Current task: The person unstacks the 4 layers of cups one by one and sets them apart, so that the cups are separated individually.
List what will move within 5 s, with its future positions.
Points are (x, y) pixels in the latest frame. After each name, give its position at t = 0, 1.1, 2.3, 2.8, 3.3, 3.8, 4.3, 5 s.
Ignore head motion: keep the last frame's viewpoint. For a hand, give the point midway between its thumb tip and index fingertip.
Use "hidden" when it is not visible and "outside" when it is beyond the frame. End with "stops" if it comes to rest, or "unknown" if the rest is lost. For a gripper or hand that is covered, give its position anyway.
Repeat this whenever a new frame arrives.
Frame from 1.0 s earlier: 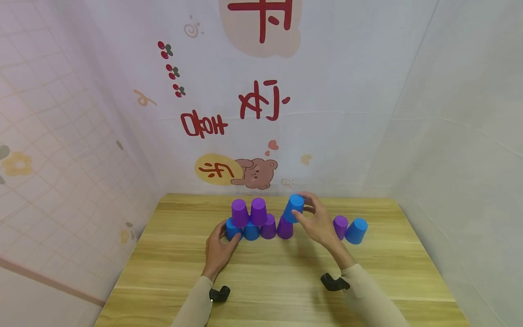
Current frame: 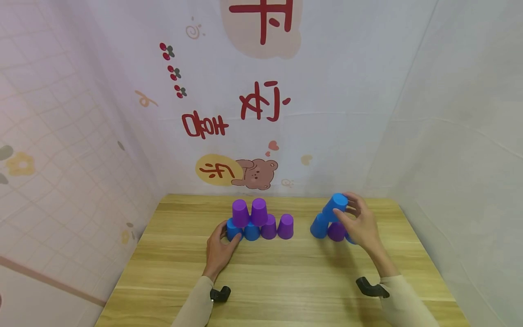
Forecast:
blue plastic cup: (335, 207) (381, 215) (378, 232) stops
right hand: (340, 204) (391, 211) (385, 229) (383, 231) (383, 232) (384, 227) (380, 216) (337, 209)

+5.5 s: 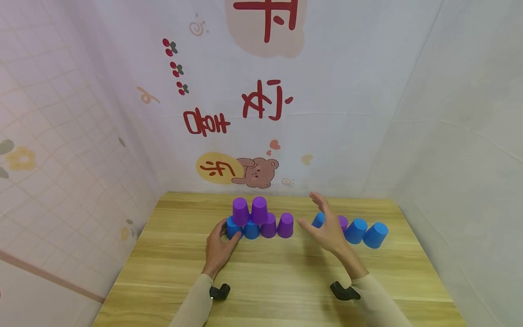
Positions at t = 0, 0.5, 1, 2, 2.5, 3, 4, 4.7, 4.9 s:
purple plastic cup: (259, 211) (259, 211) (259, 211) (259, 210) (259, 210) (260, 207) (281, 209) (315, 217) (323, 222)
right hand: (305, 207) (278, 210) (263, 207) (257, 205) (258, 205) (261, 203) (284, 206) (319, 214) (328, 219)

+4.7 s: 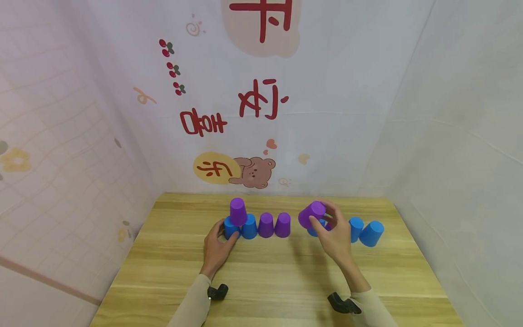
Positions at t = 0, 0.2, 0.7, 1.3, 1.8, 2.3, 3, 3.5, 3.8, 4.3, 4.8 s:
purple plastic cup: (311, 214) (320, 220) (323, 230) (319, 238) stops
right hand: (316, 212) (325, 216) (328, 228) (323, 236) (321, 237) (321, 237) (321, 235) (323, 232) (321, 225) (298, 211) (271, 206)

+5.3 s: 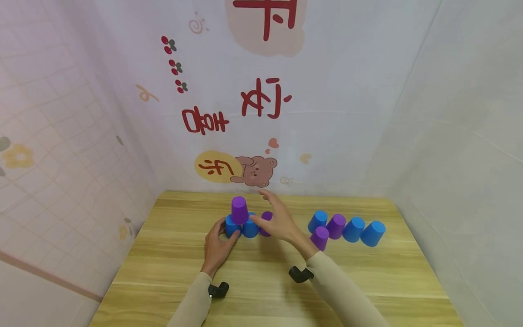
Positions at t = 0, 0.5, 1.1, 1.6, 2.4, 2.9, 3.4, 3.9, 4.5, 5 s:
purple plastic cup: (239, 210) (239, 210) (239, 210) (239, 210) (251, 206) (270, 205) (291, 206) (314, 211) (342, 219) (345, 231)
right hand: (253, 204) (242, 205) (237, 205) (237, 205) (251, 202) (270, 201) (293, 202) (318, 206) (347, 215) (350, 228)

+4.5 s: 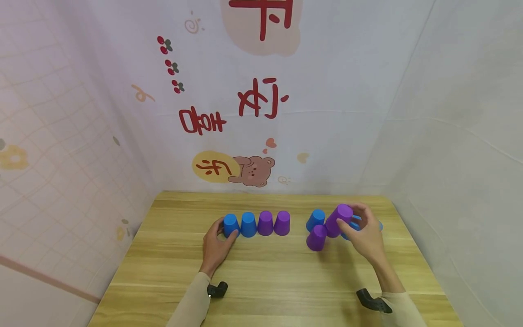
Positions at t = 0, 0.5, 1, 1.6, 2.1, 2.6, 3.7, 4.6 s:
purple plastic cup: (339, 219) (342, 230) (338, 239) stops
right hand: (344, 214) (348, 228) (343, 236) (341, 239) (340, 239) (341, 236) (330, 217) (285, 215)

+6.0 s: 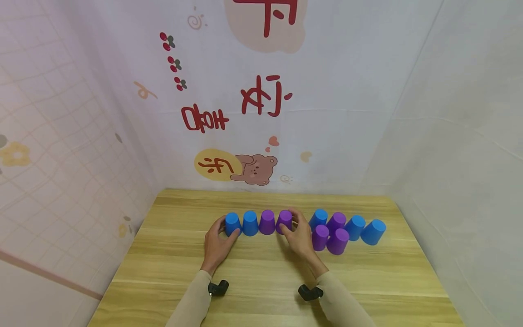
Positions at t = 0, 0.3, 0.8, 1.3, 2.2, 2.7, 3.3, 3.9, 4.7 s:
purple plastic cup: (284, 222) (285, 222) (286, 219) (289, 213) (301, 215) (318, 218) (348, 222) (367, 229) (362, 243)
right hand: (285, 219) (285, 219) (287, 216) (289, 211) (302, 213) (321, 216) (351, 220) (372, 227) (368, 241)

